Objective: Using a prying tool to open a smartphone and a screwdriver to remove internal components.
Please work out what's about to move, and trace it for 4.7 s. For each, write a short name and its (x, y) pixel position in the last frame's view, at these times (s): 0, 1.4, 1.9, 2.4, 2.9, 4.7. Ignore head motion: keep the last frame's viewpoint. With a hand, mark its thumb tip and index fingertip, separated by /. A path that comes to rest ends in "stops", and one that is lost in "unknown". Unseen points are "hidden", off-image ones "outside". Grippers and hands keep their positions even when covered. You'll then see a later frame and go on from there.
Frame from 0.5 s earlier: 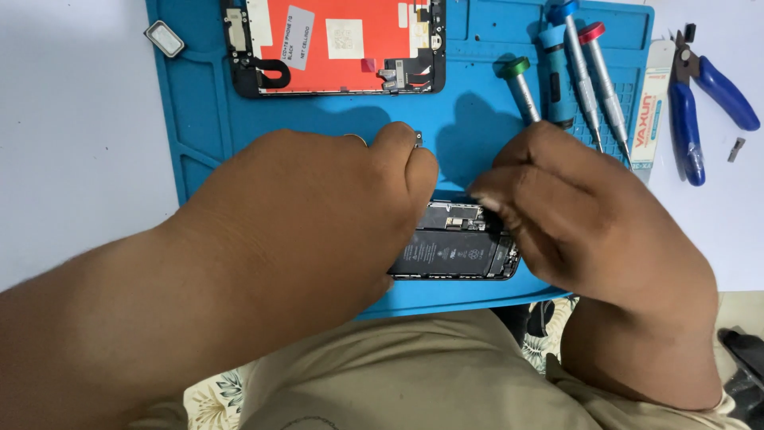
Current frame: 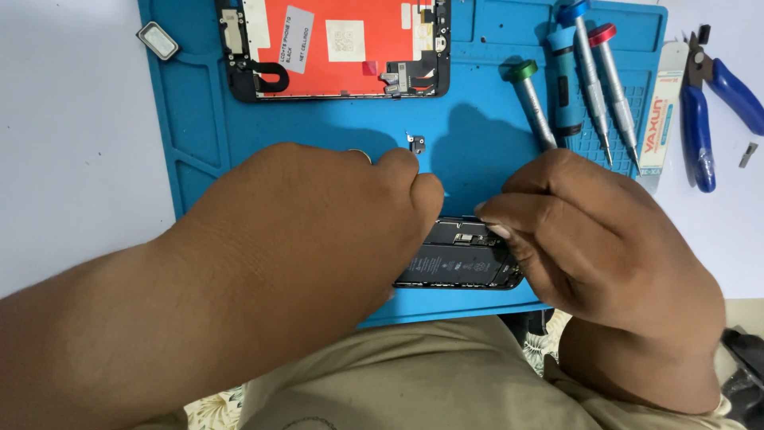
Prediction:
scalpel blade: hidden hidden (490, 165) hidden hidden (506, 168)
left hand: (354, 235)/(382, 233) (350, 240)/(385, 228) (375, 277)/(379, 226) (380, 287)/(381, 225) (379, 285)/(376, 230) (389, 298)/(411, 216)
right hand: (511, 232)/(492, 204) (493, 221)/(482, 198) (494, 206)/(473, 188) (502, 191)/(501, 217) (483, 202)/(487, 213) (663, 46)/(676, 50)

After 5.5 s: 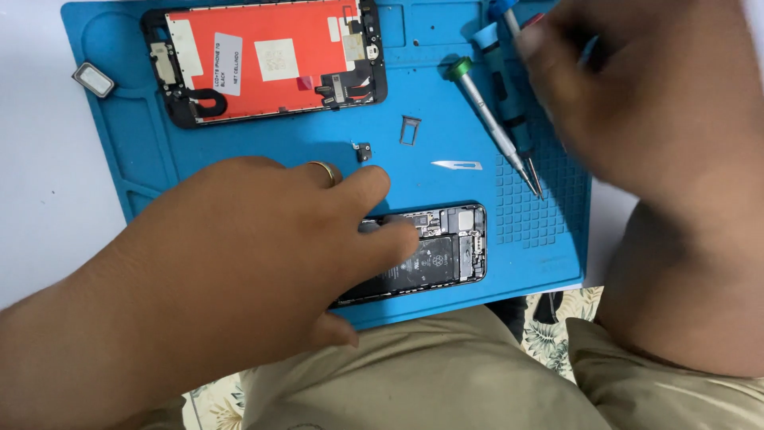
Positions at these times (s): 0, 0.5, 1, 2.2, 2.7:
red-capped silver screwdriver: (552, 66) (551, 60) (616, 238) (535, 261) (527, 262)
left hand: (347, 346)/(387, 243) (343, 315)/(407, 241) (333, 285)/(408, 236) (347, 283)/(404, 230) (348, 283)/(404, 231)
right hand: (530, 30)/(548, 66) (554, 33)/(565, 62) (650, 297)/(620, 244) (491, 270)/(494, 216) (483, 253)/(470, 227)

